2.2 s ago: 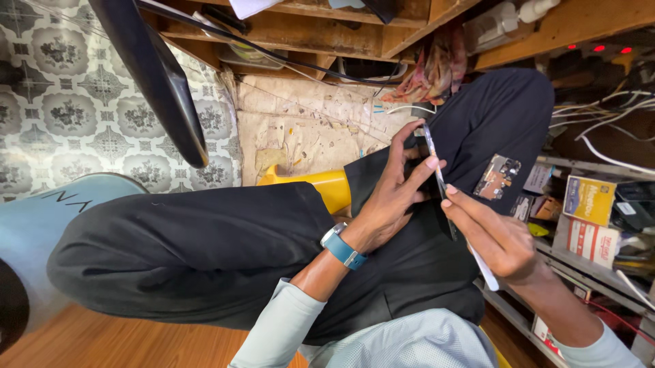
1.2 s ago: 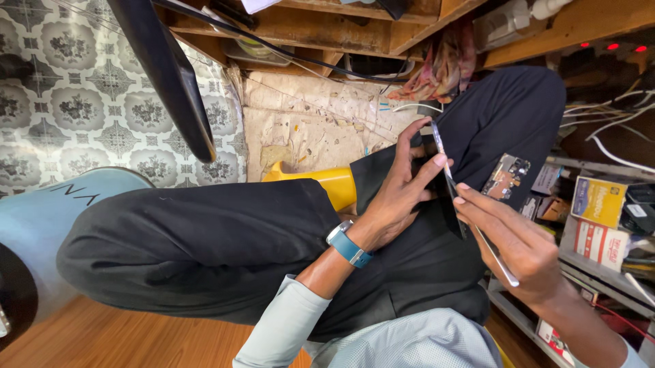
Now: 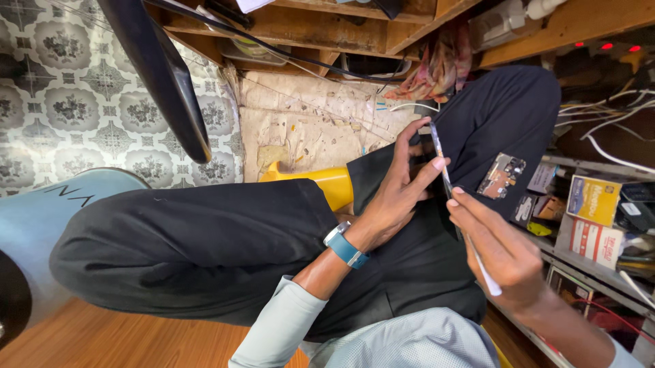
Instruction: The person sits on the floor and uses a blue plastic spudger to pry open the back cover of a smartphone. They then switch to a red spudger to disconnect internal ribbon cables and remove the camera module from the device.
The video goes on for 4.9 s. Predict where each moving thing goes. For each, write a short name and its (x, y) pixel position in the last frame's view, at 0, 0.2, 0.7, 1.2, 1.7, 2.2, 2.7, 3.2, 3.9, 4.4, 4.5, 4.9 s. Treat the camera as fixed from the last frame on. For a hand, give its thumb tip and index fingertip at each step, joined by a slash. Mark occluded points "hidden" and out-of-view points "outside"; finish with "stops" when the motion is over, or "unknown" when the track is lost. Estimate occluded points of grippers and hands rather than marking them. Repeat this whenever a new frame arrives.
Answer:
thin metal pry tool: (474, 248) (463, 249) (485, 249) (527, 188) (519, 189) (528, 182) (523, 184) (521, 188) (518, 159) (519, 161) (522, 170) (480, 218)
left hand: (442, 162)/(427, 120) (443, 162)/(427, 122) (445, 165)/(433, 117) (438, 158)/(434, 119) (436, 154)/(434, 117) (437, 156)/(439, 119) (438, 158)/(433, 121) (437, 157)/(432, 121) (436, 157)/(433, 121) (435, 155)/(436, 121) (433, 155)/(437, 120) (429, 153)/(433, 120)
right hand: (457, 218)/(456, 201) (453, 215)/(453, 202) (465, 213)/(471, 200) (509, 180)/(497, 167) (499, 182)/(485, 173) (502, 172)/(489, 163) (496, 173)/(486, 165) (491, 175)/(484, 164) (498, 155)/(480, 154) (502, 157)/(485, 155) (502, 162)/(486, 158) (466, 190)/(467, 180)

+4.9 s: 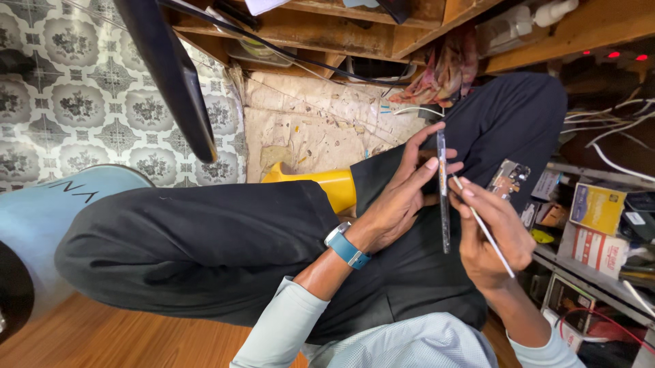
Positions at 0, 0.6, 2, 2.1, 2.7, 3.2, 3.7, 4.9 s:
opened smartphone body: (443, 191) (433, 183) (469, 200) (470, 201) (466, 201) (465, 200) (465, 196) (462, 193)
thin metal pry tool: (483, 226) (577, 187) (536, 266) (522, 266) (516, 265) (515, 264) (504, 259) (489, 250)
left hand: (433, 160)/(438, 127) (428, 166)/(439, 147) (431, 193)/(458, 187) (427, 194)/(456, 189) (436, 195)/(453, 194) (438, 195)/(453, 193) (439, 194)/(451, 192) (439, 193)/(452, 187)
right hand: (469, 198)/(470, 187) (552, 171)/(548, 155) (496, 228)/(497, 222) (495, 229)/(495, 223) (495, 228)/(490, 224) (493, 227)/(487, 220) (487, 229)/(485, 215) (474, 221)/(477, 214)

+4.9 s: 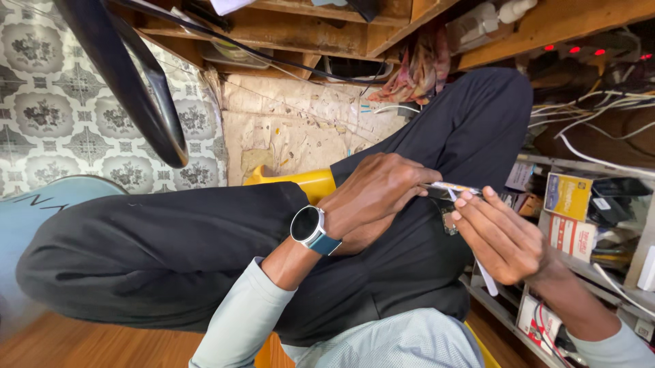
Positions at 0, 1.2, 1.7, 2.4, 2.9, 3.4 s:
thin metal pry tool: (474, 244) (503, 259) (495, 259) (468, 250) (497, 249) (469, 243)
right hand: (459, 217)/(461, 210) (478, 225)/(477, 219) (473, 222)/(470, 216) (455, 212)/(461, 208) (474, 211)/(465, 204) (457, 208)/(461, 201)

